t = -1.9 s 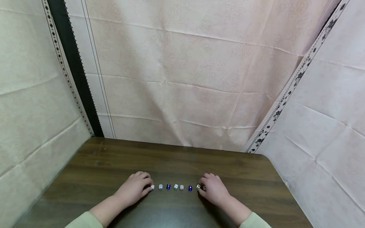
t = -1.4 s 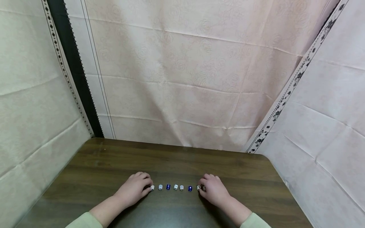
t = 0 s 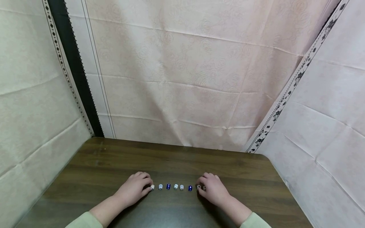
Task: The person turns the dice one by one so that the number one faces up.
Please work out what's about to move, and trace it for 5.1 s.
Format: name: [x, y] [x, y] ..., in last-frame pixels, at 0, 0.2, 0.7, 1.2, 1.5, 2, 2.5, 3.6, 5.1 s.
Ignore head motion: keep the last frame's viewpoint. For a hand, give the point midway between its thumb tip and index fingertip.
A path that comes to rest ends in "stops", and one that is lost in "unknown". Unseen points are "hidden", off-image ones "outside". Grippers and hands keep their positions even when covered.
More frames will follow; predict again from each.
right hand: [196, 187] [195, 187] [190, 188] [188, 188] [189, 189] [190, 188] [191, 187] [192, 187] [184, 188]

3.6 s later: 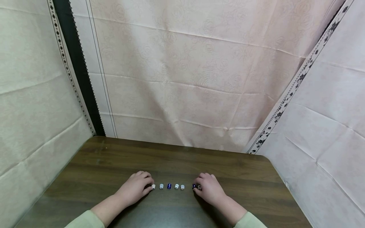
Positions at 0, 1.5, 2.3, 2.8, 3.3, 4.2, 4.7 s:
right hand: [192, 187] [185, 188] [181, 188] [182, 188] [183, 189] [184, 187] [184, 185]

